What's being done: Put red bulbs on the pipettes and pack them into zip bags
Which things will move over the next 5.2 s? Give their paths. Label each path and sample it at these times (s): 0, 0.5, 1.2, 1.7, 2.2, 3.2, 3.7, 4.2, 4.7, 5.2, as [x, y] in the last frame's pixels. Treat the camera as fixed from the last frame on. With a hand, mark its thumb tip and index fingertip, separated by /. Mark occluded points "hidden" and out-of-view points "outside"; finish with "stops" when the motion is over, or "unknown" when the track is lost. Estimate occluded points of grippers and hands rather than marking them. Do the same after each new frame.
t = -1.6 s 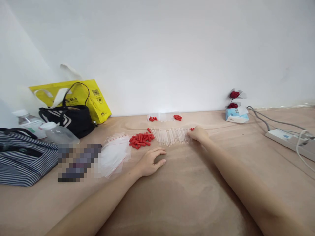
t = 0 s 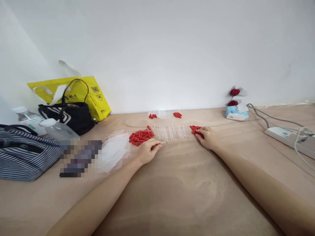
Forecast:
red rubber bulb: hidden [200, 131] [172, 143] [172, 144] [173, 147] [177, 148] [177, 148] [178, 147] [178, 145] [180, 141]
clear glass pipette: [159, 143] [161, 146] [162, 145] [163, 145] [163, 148] [165, 148] [166, 147] [166, 147] [166, 146] [169, 145]
left hand: [161, 145]/[162, 145] [162, 147]/[165, 148] [164, 146]/[167, 146] [164, 147]/[168, 147] [166, 149]/[169, 149] [167, 148]/[167, 150] [167, 148]/[168, 150] [167, 148]/[168, 149] [167, 147]/[167, 148] [168, 148]/[170, 146]
right hand: [197, 135]/[195, 132] [197, 132]/[196, 132] [171, 146]/[167, 146] [170, 148]/[167, 147] [170, 149]/[166, 150] [173, 150]/[173, 150] [173, 150]/[173, 150] [173, 149]/[172, 148] [173, 146]/[173, 147] [172, 141]/[172, 138]

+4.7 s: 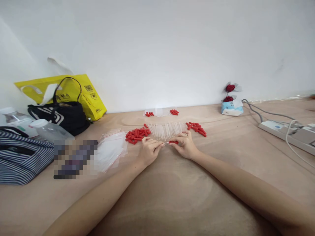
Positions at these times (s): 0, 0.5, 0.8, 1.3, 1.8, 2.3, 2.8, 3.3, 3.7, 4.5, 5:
red rubber bulb: [173, 142] [175, 138] [188, 114] [184, 120] stops
clear glass pipette: [162, 144] [165, 143] [185, 126] [187, 129] [187, 131] [187, 131] hidden hidden hidden hidden hidden
red rubber bulb: hidden hidden hidden hidden [194, 124] [195, 124] [180, 139] [180, 143] [178, 145] [173, 143] [173, 144]
clear glass pipette: hidden hidden hidden hidden hidden hidden [161, 133] [162, 140] [164, 147] [163, 144] [163, 144]
left hand: [163, 144]/[164, 146] [164, 145]/[166, 143] [163, 144]/[164, 140] [162, 145]/[163, 144] [163, 141]/[161, 139] [161, 131]/[157, 130] [163, 131]/[158, 133] [162, 143]/[160, 144] [159, 149]/[158, 150] [163, 144]/[161, 145] [164, 145]/[165, 146]
right hand: [169, 144]/[169, 145] [168, 139]/[168, 136] [182, 115]/[186, 113] [182, 121]/[185, 119] [191, 127]/[190, 126] [193, 126]/[193, 127] [182, 141]/[178, 138] [181, 145]/[179, 143] [178, 147]/[176, 147] [173, 145]/[170, 143] [173, 146]/[169, 145]

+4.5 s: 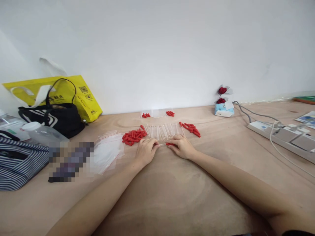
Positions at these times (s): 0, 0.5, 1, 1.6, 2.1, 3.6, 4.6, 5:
red rubber bulb: [169, 144] [169, 145] [170, 147] [170, 146] [169, 146] [184, 120] [183, 124] [183, 124]
clear glass pipette: [159, 145] [160, 146] [160, 147] [161, 148] [160, 148] [186, 130] [186, 132] hidden
red rubber bulb: hidden hidden hidden hidden hidden hidden [190, 125] [175, 139]
left hand: [159, 145]/[157, 147] [161, 146]/[161, 147] [161, 147]/[163, 148] [161, 148]/[164, 149] [161, 148]/[164, 148] [161, 145]/[162, 141] [155, 135]/[154, 135] [159, 132]/[154, 132]
right hand: [169, 146]/[166, 144] [169, 147]/[165, 146] [168, 148]/[167, 149] [167, 149]/[167, 149] [166, 149]/[165, 149] [184, 120]/[184, 117] [190, 127]/[192, 128] [175, 142]/[178, 143]

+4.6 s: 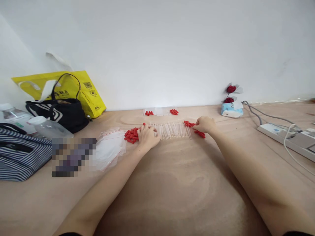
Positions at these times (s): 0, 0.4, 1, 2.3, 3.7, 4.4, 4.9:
red rubber bulb: [194, 125] [178, 139] [175, 143] [173, 145] [173, 148] [172, 149] [175, 145]
clear glass pipette: hidden [162, 133] [163, 136] [163, 145] stops
left hand: [157, 134]/[156, 133] [161, 131]/[156, 130] [160, 138]/[157, 139] [165, 146]/[165, 147] [165, 146]/[168, 145] [166, 148]/[168, 150] [165, 147]/[164, 148]
right hand: [194, 127]/[196, 128] [178, 142]/[181, 143] [177, 145]/[178, 144] [172, 147]/[169, 147] [172, 147]/[170, 145] [169, 149]/[169, 149] [173, 148]/[171, 145]

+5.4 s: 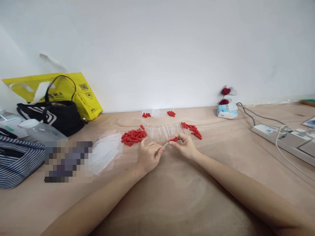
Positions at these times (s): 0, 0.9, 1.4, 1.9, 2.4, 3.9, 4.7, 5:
red rubber bulb: [173, 140] [187, 122] [185, 126] stops
clear glass pipette: [163, 146] [190, 132] [189, 134] hidden hidden hidden hidden hidden
red rubber bulb: hidden hidden hidden [189, 127] [190, 127] [174, 150] [172, 150] [172, 148]
clear glass pipette: hidden hidden hidden hidden [159, 133] [160, 151] [160, 147] [160, 146]
left hand: [163, 147]/[163, 153] [162, 146]/[162, 148] [163, 147]/[162, 149] [161, 146]/[161, 148] [162, 132]/[160, 132] [159, 154]/[160, 150] [159, 148]/[159, 146] [159, 147]/[162, 147]
right hand: [169, 142]/[172, 141] [185, 126]/[189, 124] [192, 127]/[189, 126] [187, 129]/[185, 128] [189, 127]/[189, 128] [171, 154]/[170, 150] [172, 151]/[169, 150] [172, 149]/[170, 148]

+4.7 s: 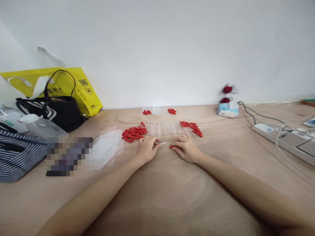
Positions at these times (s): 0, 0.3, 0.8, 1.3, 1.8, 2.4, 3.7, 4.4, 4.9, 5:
red rubber bulb: [173, 147] [172, 145] [173, 147] [174, 148] [172, 146] [173, 147] [190, 119] [187, 125] stops
clear glass pipette: [160, 144] [161, 144] [163, 146] [164, 148] [162, 146] [163, 148] [191, 131] [185, 132] stops
left hand: [160, 145]/[160, 143] [160, 144]/[162, 145] [161, 146]/[163, 147] stops
right hand: [173, 149]/[170, 147] [172, 147]/[170, 146] [172, 149]/[170, 148] [171, 150]/[171, 151] [168, 148]/[168, 148] [171, 148]/[170, 148] [189, 122]/[191, 116] [186, 128]/[185, 129] [184, 130]/[185, 131] [184, 130]/[185, 130]

